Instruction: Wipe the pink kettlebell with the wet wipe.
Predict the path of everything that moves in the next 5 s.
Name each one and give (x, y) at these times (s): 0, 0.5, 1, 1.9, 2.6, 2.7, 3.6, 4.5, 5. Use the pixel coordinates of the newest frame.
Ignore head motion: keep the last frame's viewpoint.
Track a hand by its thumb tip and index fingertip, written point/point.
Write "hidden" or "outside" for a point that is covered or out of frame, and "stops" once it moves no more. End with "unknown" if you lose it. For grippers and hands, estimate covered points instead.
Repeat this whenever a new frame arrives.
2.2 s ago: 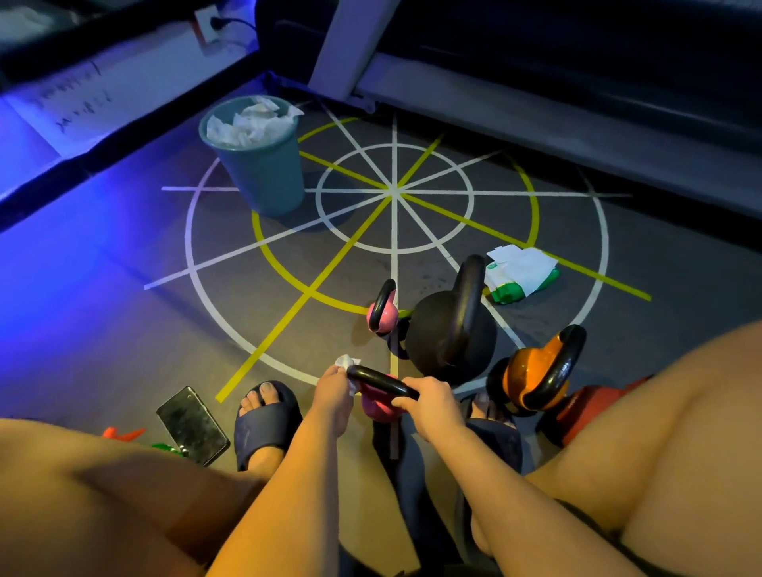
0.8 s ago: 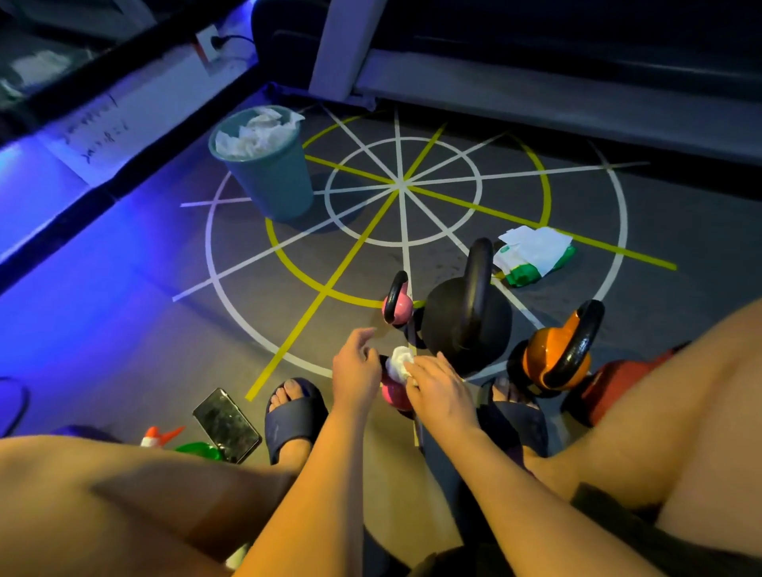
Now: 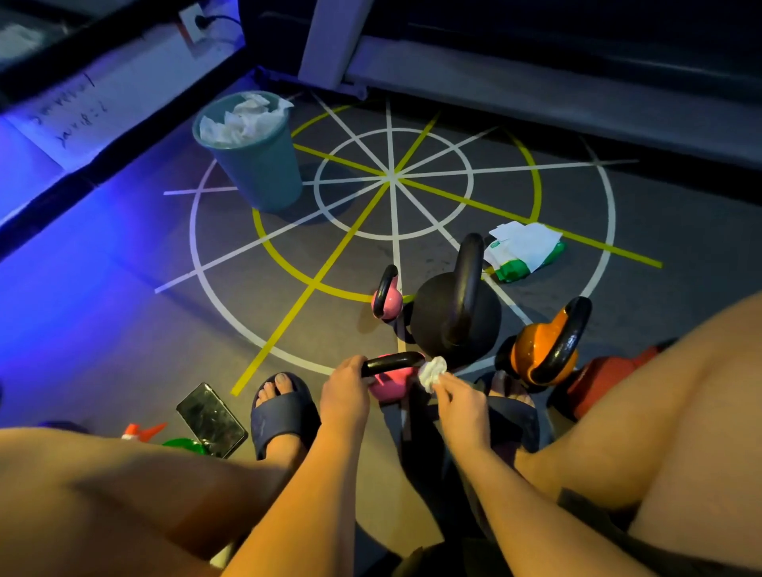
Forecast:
pink kettlebell with black handle: (391, 378) (388, 375) (382, 376) (478, 233) (473, 230) (482, 229) (492, 235) (484, 229) (488, 231)
crumpled white wet wipe: (432, 372) (419, 361) hidden hidden (475, 205) (493, 202) (516, 204) (496, 210) (510, 211)
left hand: (372, 375)/(369, 362) (370, 375)/(370, 367) (379, 390)/(374, 395) (460, 208)/(450, 216) (468, 153)/(453, 202) (486, 150)/(470, 202) (520, 148)/(488, 204) (500, 149)/(470, 200) (515, 149)/(482, 201)
right hand: (440, 384)/(432, 393) (423, 380)/(412, 364) (406, 371)/(389, 361) (503, 207)/(503, 194) (496, 213)/(495, 206) (499, 208)/(509, 210) (535, 201)/(536, 194) (507, 258)/(489, 220) (511, 253)/(509, 234)

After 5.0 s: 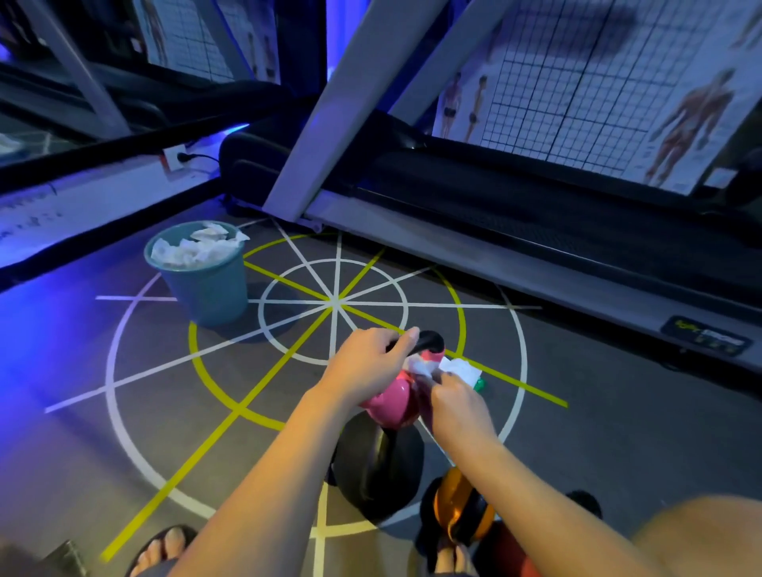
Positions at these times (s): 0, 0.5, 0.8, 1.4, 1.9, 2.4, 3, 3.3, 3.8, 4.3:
pink kettlebell with black handle: (394, 393) (399, 394) (402, 392) (387, 383) (377, 384) (380, 389) (389, 390) (389, 391) (384, 383) (376, 384)
crumpled white wet wipe: (420, 366) (432, 365) (445, 364) (425, 350) (398, 355) (383, 376) (379, 382) stops
left hand: (416, 326)/(390, 364) (416, 317)/(402, 365) (426, 328)/(423, 330) (403, 320)/(392, 308) (396, 333)/(399, 365) (398, 337)/(395, 363) (426, 327)/(391, 332) (427, 334)/(404, 329) (406, 332)/(392, 338) (384, 327)/(386, 363)
right hand: (422, 406)/(420, 389) (438, 354)/(423, 360) (438, 354)/(438, 354) (419, 347)/(412, 342) (392, 359)/(384, 353) (382, 371)/(369, 375) (387, 377)/(378, 386) (400, 404)/(396, 396) (383, 399)/(373, 401) (369, 384)/(362, 382)

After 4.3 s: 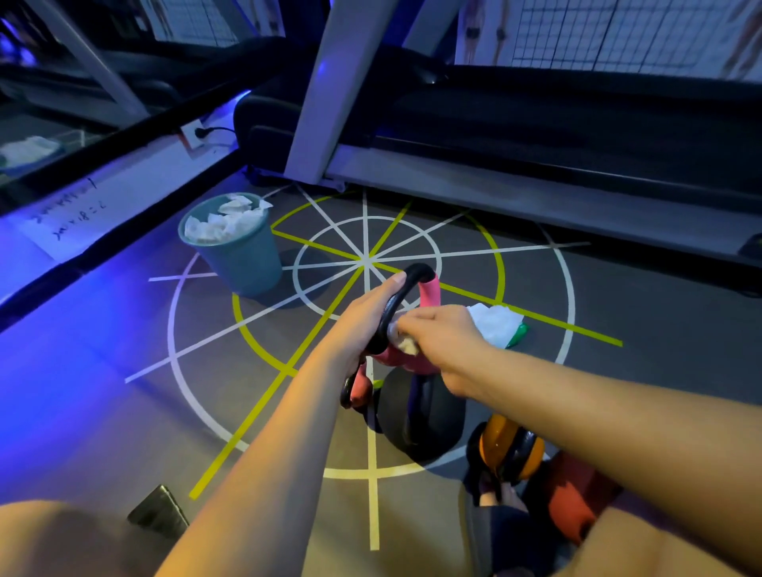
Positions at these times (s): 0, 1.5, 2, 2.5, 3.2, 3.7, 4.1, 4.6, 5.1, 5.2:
pink kettlebell with black handle: (405, 335) (429, 343) (427, 342) (422, 334) (413, 332) (420, 336) (417, 334) (421, 337) stops
crumpled white wet wipe: (402, 337) (489, 283) (529, 311) (478, 265) (442, 320) (447, 304) (444, 279) (456, 290) (433, 288) (438, 289)
left hand: (408, 276)/(413, 313) (454, 292)/(443, 317) (430, 288)/(422, 302) (405, 285)/(411, 296) (392, 284)/(399, 300) (425, 286)/(421, 302) (410, 287)/(407, 306) (419, 286)/(416, 305) (419, 289)/(411, 311) (416, 289)/(410, 311)
right hand: (396, 336)/(389, 334) (499, 283)/(485, 294) (524, 300)/(534, 314) (467, 252)/(482, 266) (455, 330)/(437, 311) (410, 311)/(421, 309) (415, 304)/(419, 288) (415, 314)/(434, 303) (425, 301)/(409, 242) (435, 302)/(413, 264)

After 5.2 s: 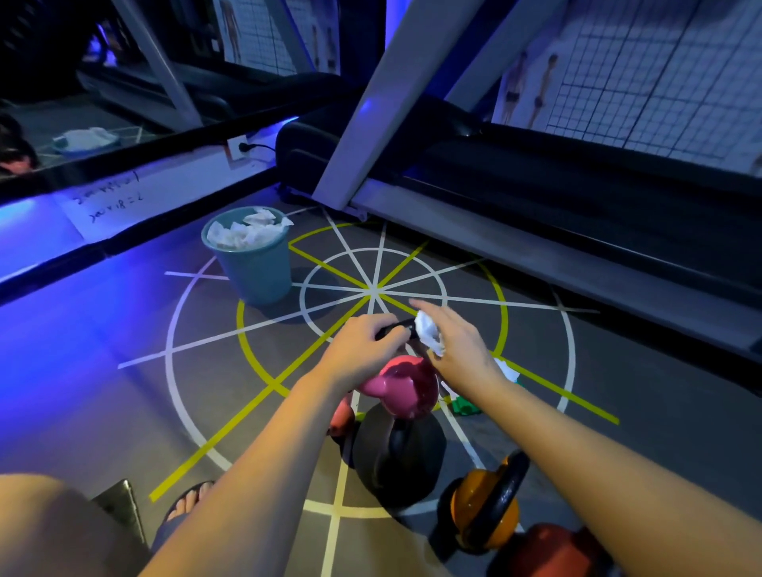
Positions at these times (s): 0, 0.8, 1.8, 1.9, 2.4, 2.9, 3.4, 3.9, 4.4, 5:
pink kettlebell with black handle: (405, 378) (406, 378) (410, 375) (408, 377) (408, 378) (410, 377) (415, 381) (418, 390) (417, 385) (407, 378)
crumpled white wet wipe: (429, 332) (437, 320) (435, 324) (414, 328) (437, 327) (438, 328) (426, 339) (413, 353) (417, 344) (372, 345)
left hand: (406, 329)/(397, 349) (398, 319)/(402, 350) (409, 313)/(407, 340) (402, 304)/(406, 327) (394, 310)/(403, 323) (379, 323)/(388, 341) (373, 292)/(393, 324) (376, 294)/(391, 329) (418, 355)/(415, 324) (386, 350)/(373, 341)
right hand: (423, 345)/(409, 304) (422, 340)/(425, 334) (420, 342)/(431, 337) (414, 333)/(415, 327) (432, 341)/(434, 342) (437, 342)/(436, 346) (433, 350)/(433, 344) (451, 378)/(447, 361) (443, 356)/(432, 350) (441, 344)/(407, 337)

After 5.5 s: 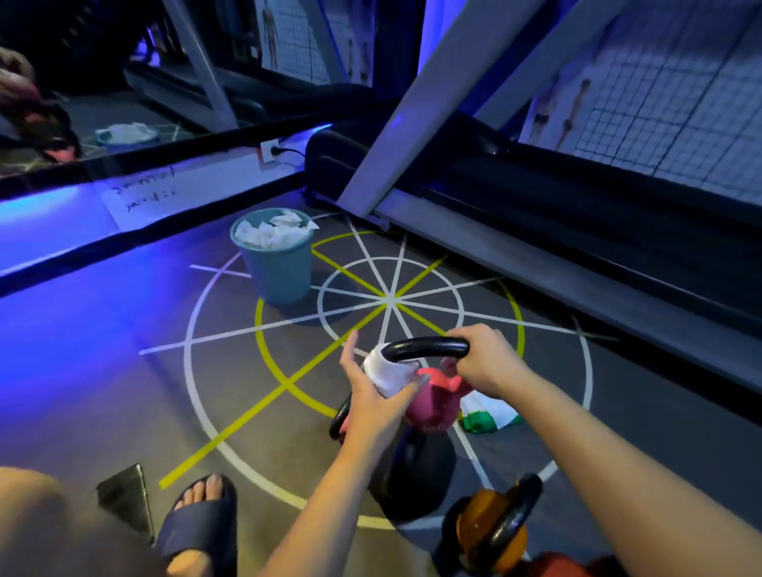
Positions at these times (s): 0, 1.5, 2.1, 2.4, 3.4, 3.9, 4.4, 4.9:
pink kettlebell with black handle: (429, 390) (436, 393) (436, 396) (435, 394) (423, 391) (345, 356) (302, 371) (291, 373)
crumpled white wet wipe: (388, 371) (395, 365) (409, 356) (399, 363) (369, 373) (305, 345) (282, 365) (271, 373)
left hand: (424, 380)/(370, 333) (408, 368)/(407, 366) (418, 361)/(413, 355) (428, 365)/(409, 367) (394, 379)/(385, 358) (323, 350)/(319, 339) (287, 374)/(279, 370) (276, 376)/(271, 372)
right hand: (468, 368)/(441, 365) (474, 383)/(456, 372) (478, 372)/(460, 371) (478, 378)/(463, 375) (402, 354)/(396, 345) (338, 330)/(333, 329) (297, 355)/(285, 350) (306, 358)/(285, 335)

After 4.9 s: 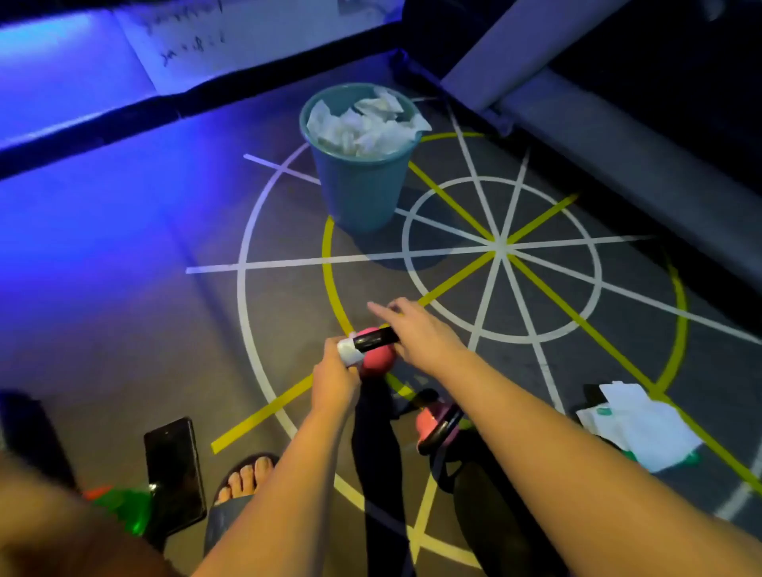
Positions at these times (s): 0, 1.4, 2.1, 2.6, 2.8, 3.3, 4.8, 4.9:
smaller pink kettlebell with black handle: (437, 426) (629, 447) (670, 564) (683, 573) (679, 573) (667, 564) (676, 562) (674, 561)
crumpled white wet wipe: (349, 351) (666, 407) outside outside outside (720, 562) (756, 531) outside
left hand: (356, 357)/(349, 347) (674, 415)/(667, 423) outside outside outside/(740, 466) (742, 539)/(719, 551) outside/(710, 567) outside/(711, 567)
right hand: (399, 341)/(373, 302) (685, 448)/(679, 429) outside/(729, 547) outside outside outside/(729, 523) (727, 566)/(708, 546) outside/(741, 509)

